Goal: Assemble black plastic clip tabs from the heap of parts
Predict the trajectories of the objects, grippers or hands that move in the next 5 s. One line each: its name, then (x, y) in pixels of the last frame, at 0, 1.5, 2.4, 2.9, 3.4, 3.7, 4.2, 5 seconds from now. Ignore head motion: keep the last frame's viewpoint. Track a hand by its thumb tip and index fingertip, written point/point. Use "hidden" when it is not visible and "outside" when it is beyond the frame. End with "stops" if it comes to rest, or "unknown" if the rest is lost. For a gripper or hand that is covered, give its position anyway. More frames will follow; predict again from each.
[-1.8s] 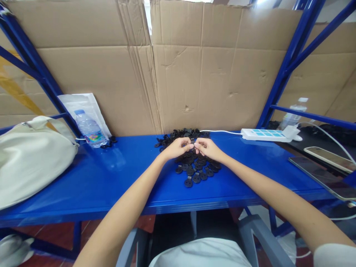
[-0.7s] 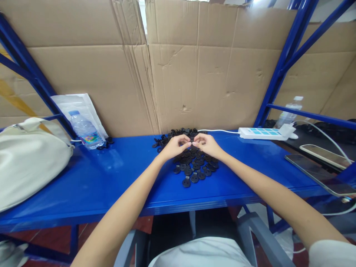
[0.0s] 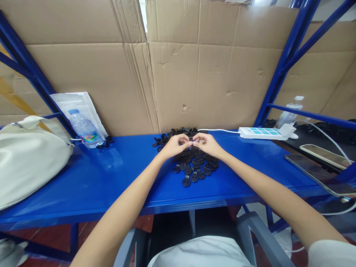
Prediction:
black plastic clip tab: (191, 140) (191, 141) (191, 139) (192, 141) (196, 140) (209, 136) (205, 133) hidden
left hand: (193, 144)/(190, 144) (194, 145)/(190, 149) (192, 143)/(188, 146) (193, 144)/(190, 146) (192, 145)/(191, 145) (189, 144)/(189, 144) (189, 145)/(189, 145) (192, 144)/(191, 136)
right hand: (192, 143)/(193, 141) (193, 139)/(191, 139) (193, 142)/(195, 144) (193, 141)/(195, 142) (196, 139)/(196, 139) (209, 138)/(207, 136) (204, 135)/(203, 131) (200, 140)/(195, 139)

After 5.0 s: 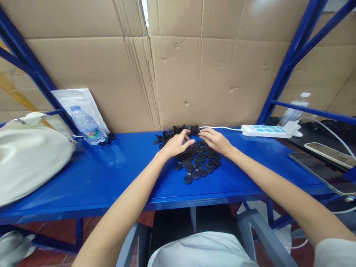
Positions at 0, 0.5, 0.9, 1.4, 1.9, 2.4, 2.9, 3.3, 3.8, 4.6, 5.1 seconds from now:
black plastic clip tab: hidden (189, 133) (189, 134) (192, 135) (196, 138) (196, 140) (195, 141) stops
black plastic clip tab: hidden hidden (207, 131) (209, 146) (207, 146) (205, 150) (204, 150) (204, 150) (204, 150) hidden hidden
left hand: (194, 141)/(192, 133) (192, 138)/(192, 131) (189, 137)/(193, 133) (192, 137)/(193, 136) (195, 141)/(195, 135) (196, 138)/(191, 145) (196, 140)/(192, 146) (196, 141)/(192, 147) (197, 142)/(191, 147) (197, 143)/(192, 150) (197, 144)/(194, 152)
right hand: (201, 137)/(196, 136) (200, 137)/(195, 135) (209, 126)/(210, 129) (201, 134)/(199, 144) (198, 137)/(199, 144) (196, 138)/(196, 146) (196, 140)/(197, 148) (196, 141)/(197, 148) (196, 142)/(198, 149) stops

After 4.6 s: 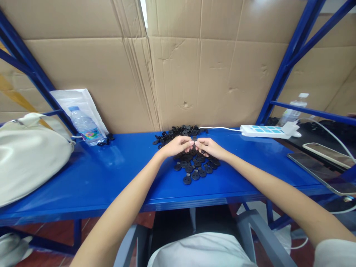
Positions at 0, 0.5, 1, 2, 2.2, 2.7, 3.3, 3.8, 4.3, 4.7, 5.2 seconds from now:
left hand: (196, 143)/(192, 150) (197, 145)/(193, 152) (195, 144)/(193, 151) (197, 144)/(192, 154) (196, 143)/(192, 152) (198, 145)/(193, 152) (196, 145)/(191, 152) (196, 142)/(189, 150) (195, 142)/(189, 149) (196, 144)/(191, 150) (198, 152)/(192, 157)
right hand: (195, 143)/(197, 150) (194, 144)/(198, 151) (193, 144)/(196, 150) (191, 150)/(194, 154) (191, 147)/(193, 153) (195, 141)/(198, 148) (194, 141)/(198, 147) (193, 143)/(197, 149) (192, 145)/(197, 151) (195, 142)/(197, 149) (194, 142)/(198, 148)

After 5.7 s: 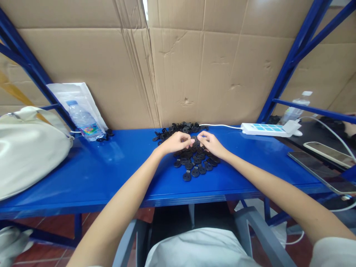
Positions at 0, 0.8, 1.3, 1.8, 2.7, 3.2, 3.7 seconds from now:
black plastic clip tab: (195, 140) (194, 139) (193, 139) (193, 139) (176, 157) hidden hidden
left hand: (196, 143)/(191, 148) (195, 140)/(192, 140) (195, 144)/(194, 136) (195, 144)/(195, 137) (177, 160)/(177, 154) (201, 148)/(197, 148) (195, 145)/(192, 149)

